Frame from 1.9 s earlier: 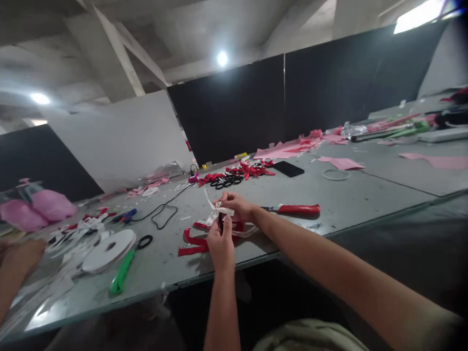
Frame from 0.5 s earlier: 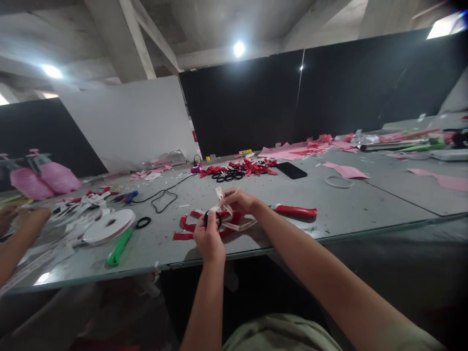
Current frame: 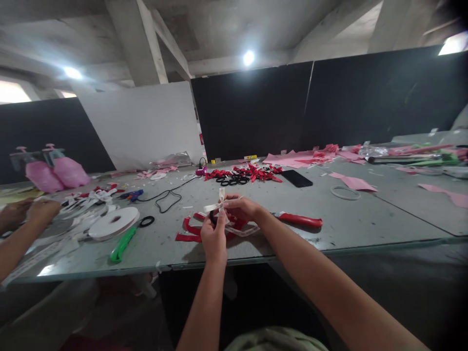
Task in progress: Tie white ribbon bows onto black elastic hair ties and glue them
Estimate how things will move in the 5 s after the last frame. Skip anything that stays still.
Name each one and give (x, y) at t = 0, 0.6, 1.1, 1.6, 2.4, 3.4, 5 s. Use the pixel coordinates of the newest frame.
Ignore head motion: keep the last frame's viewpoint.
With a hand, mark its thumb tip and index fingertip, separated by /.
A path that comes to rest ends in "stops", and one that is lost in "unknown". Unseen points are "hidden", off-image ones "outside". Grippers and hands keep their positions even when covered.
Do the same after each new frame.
black hair tie with white ribbon bow: (218, 210) (216, 213) (218, 213) (215, 216) (218, 207) (212, 191) (251, 148)
blue hot glue gun: (134, 195) (134, 195) (134, 195) (134, 195) (134, 195) (134, 195) (201, 152)
left hand: (222, 212)/(220, 211) (215, 214)/(214, 212) (222, 212)/(220, 211) (218, 213)/(218, 213) (216, 215)/(221, 214) (206, 183)/(208, 190) (211, 152)/(208, 153)
right hand: (225, 207)/(222, 204) (229, 189)/(220, 209) (221, 213)/(219, 214) (223, 219)/(218, 215) (221, 198)/(221, 201) (213, 189)/(215, 188) (252, 145)/(255, 150)

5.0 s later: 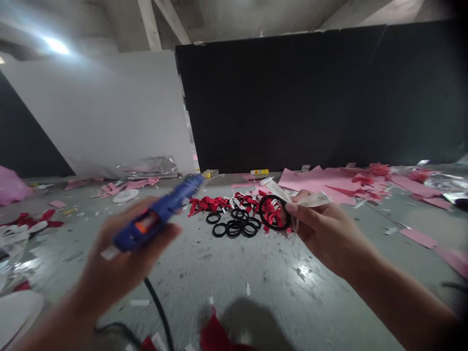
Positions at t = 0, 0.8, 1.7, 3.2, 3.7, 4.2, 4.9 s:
black hair tie with white ribbon bow: (282, 207) (277, 225) (277, 226) (278, 226) (280, 223) (272, 236) (251, 247)
blue hot glue gun: (157, 214) (203, 238) (204, 238) (206, 230) (136, 196) (130, 213) (121, 238)
left hand: (178, 223)/(175, 212) (210, 250)/(209, 261) (212, 250)/(207, 270) (213, 241)/(209, 246) (145, 203)/(137, 200) unknown
right hand: (285, 203)/(293, 213) (279, 221)/(286, 227) (281, 221)/(288, 229) (280, 223)/(288, 230) (282, 219)/(290, 228) (271, 234)/(281, 239) (259, 239)/(264, 246)

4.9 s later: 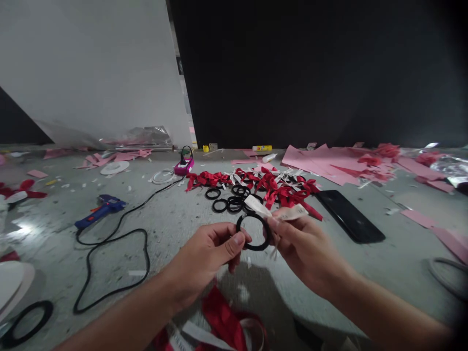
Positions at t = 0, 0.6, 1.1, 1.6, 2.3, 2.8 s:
black hair tie with white ribbon bow: (260, 224) (247, 236) (252, 242) (252, 242) (250, 244) (251, 247)
left hand: (247, 232)/(248, 245) (238, 219)/(240, 235) (246, 240)/(243, 249) (241, 245)/(249, 260) (242, 246)/(247, 264) (238, 250)/(247, 255)
right hand: (270, 216)/(274, 224) (257, 242)/(256, 247) (261, 242)/(267, 244) (260, 240)/(287, 241) (255, 241)/(255, 240) (254, 248)/(251, 237)

